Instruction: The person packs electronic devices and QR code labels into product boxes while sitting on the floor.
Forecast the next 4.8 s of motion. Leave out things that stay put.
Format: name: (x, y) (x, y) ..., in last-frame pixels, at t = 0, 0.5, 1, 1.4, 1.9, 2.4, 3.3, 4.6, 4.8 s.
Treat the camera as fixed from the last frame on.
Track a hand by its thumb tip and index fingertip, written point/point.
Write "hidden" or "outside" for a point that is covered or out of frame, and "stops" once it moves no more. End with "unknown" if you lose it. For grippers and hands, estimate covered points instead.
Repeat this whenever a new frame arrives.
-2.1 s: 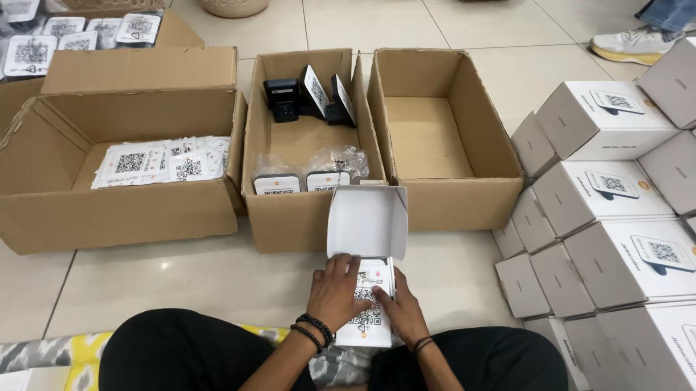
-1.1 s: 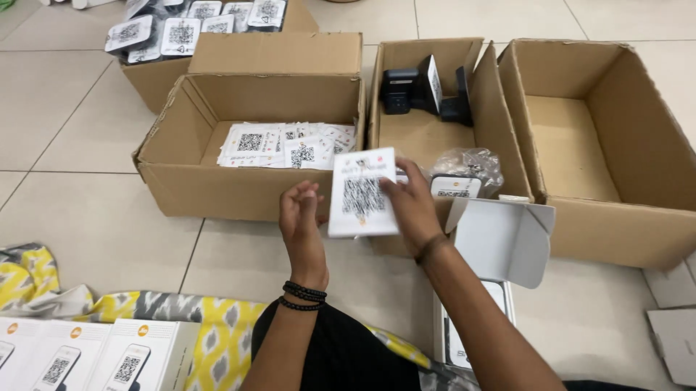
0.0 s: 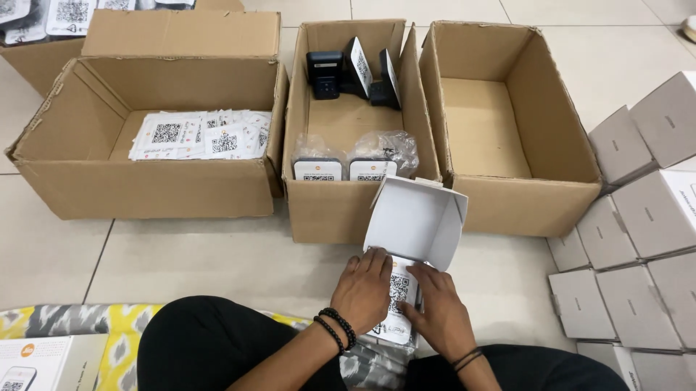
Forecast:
white product box with flip lid: (398, 277) (393, 278) (396, 296) (415, 268) (415, 285) (411, 273) (411, 273) (406, 283) (406, 282)
plastic-wrapped QR code device: (396, 301) (390, 313) (390, 342) (423, 297) (413, 73) (400, 141) (393, 150) (400, 144) (400, 144)
left hand: (384, 287)/(386, 257) (394, 278)/(385, 262) (395, 314)/(394, 290) (367, 226)/(383, 227) (406, 255)/(383, 234) (375, 173)/(373, 162) (372, 170)/(367, 165) (363, 238)/(354, 223) (378, 252)/(365, 234)
right hand: (404, 306)/(412, 265) (398, 313)/(417, 265) (397, 329)/(401, 283) (447, 280)/(438, 260) (441, 59)/(454, 57) (408, 127)/(422, 118) (398, 149)/(412, 128) (431, 289)/(433, 283) (450, 272)/(468, 263)

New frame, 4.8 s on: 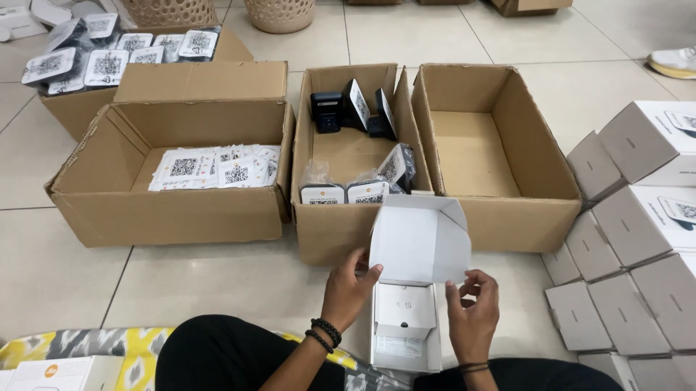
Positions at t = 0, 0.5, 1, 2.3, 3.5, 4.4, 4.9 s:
white product box with flip lid: (408, 295) (412, 315) (416, 319) (420, 309) (430, 315) (412, 322) (128, 290)
left hand: (380, 265)/(367, 251) (381, 316)/(377, 289) (376, 319)/(376, 293) (394, 324)/(386, 286) (406, 314)/(398, 297) (398, 358)/(389, 292) (115, 351)/(67, 275)
right hand: (449, 284)/(465, 275) (437, 318)/(454, 293) (443, 318)/(448, 300) (433, 338)/(448, 289) (466, 326)/(459, 309) (416, 357)/(425, 296) (142, 337)/(114, 258)

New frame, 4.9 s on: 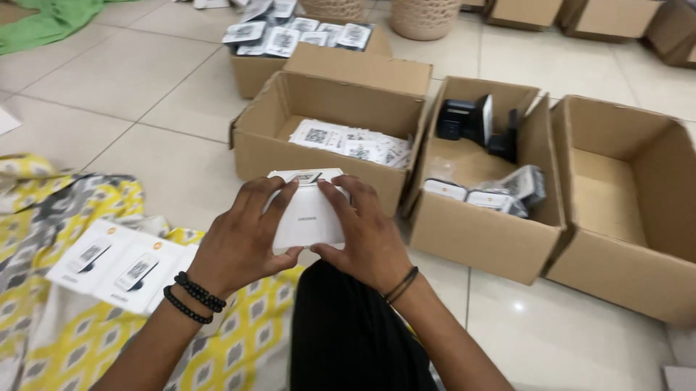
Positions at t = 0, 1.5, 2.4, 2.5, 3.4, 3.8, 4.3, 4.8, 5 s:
white product box with flip lid: (307, 212) (181, 257) (215, 278) (215, 282) (245, 267) (245, 266) stops
left hand: (296, 252)/(292, 183) (204, 283)/(161, 244) (240, 316)/(207, 267) (243, 320)/(208, 271) (259, 301)/(235, 267) (267, 305)/(244, 271) (262, 299)/(245, 267) (256, 293)/(239, 261) (255, 283)/(240, 255)
right hand: (317, 249)/(325, 182) (232, 335)/(214, 304) (231, 284)/(238, 269) (229, 284)/(238, 269) (222, 299)/(225, 270) (225, 295)/(229, 269) (224, 295)/(228, 268) (222, 291)/(227, 262) (225, 281)/(229, 248)

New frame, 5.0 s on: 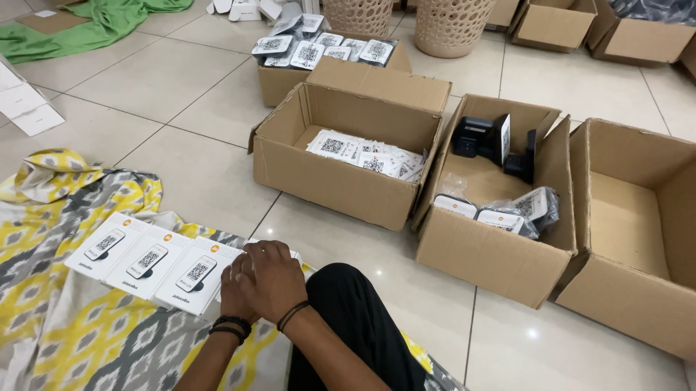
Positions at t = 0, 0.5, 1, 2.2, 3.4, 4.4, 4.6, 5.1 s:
white product box with flip lid: (264, 264) (291, 270) stops
white product box with flip lid: hidden hidden outside outside outside (547, 338) (551, 338) (528, 345)
left hand: (269, 286)/(258, 257) (331, 209)/(317, 181) (605, 258)/(594, 217) outside (651, 353)/(643, 267) (506, 327)/(490, 308) (513, 324)/(492, 304) (481, 338)/(449, 324)
right hand: (243, 281)/(249, 249) (342, 220)/(352, 194) (668, 290)/(686, 275) outside outside (584, 340)/(579, 336) (591, 341)/(582, 338) (585, 337)/(582, 332)

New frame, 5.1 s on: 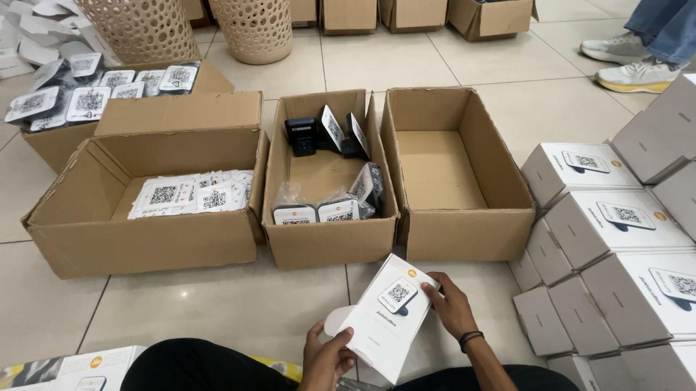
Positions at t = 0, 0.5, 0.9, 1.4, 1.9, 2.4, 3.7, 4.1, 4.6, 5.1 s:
white product box with flip lid: (386, 315) (384, 287) (386, 293) (367, 304) (369, 294) (369, 294) (374, 306) (372, 316) (370, 295) (365, 299)
white QR code card: hidden (381, 321) (384, 331) (357, 341) (272, 239) (234, 205) stops
plastic-wrapped QR code device: hidden hidden hidden (379, 337) (379, 337) (379, 337) (372, 340) (368, 358) (373, 355) (326, 153)
left hand: (348, 330)/(327, 327) (382, 249)/(348, 209) (386, 324)/(382, 292) (357, 340)/(356, 293) (220, 238)/(213, 228) (278, 248)/(273, 238) (350, 302)/(342, 297) (345, 304)/(345, 304) (340, 288)/(338, 281) (354, 272)/(346, 263)
right hand: (426, 284)/(426, 279) (423, 283)/(417, 275) (404, 312)/(415, 279) (397, 333)/(418, 338) (284, 240)/(280, 239) (313, 256)/(306, 244) (380, 318)/(389, 297) (372, 338)/(383, 312) (381, 330)/(377, 312) (343, 129)/(348, 124)

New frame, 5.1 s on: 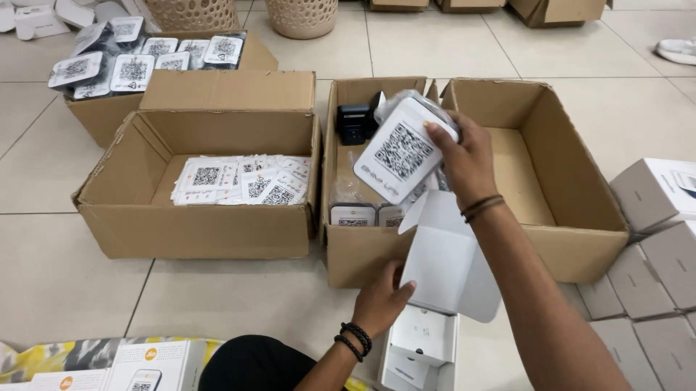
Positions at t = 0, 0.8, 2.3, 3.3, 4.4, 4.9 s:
white product box with flip lid: (430, 315) (451, 284) (463, 344) (459, 352) (476, 335) (474, 339)
plastic-wrapped QR code device: (403, 151) (349, 176) (370, 177) stops
left hand: (416, 283)/(402, 270) (418, 292)/(409, 268) (429, 355)/(415, 307) (404, 330)/(413, 312) (439, 321)/(433, 293) (450, 329)/(438, 305)
right hand: (431, 125)/(432, 119) (351, 171)/(359, 167) (483, 367)/(494, 357) (491, 364)/(491, 328) (525, 343)/(514, 313) (520, 339)/(510, 318)

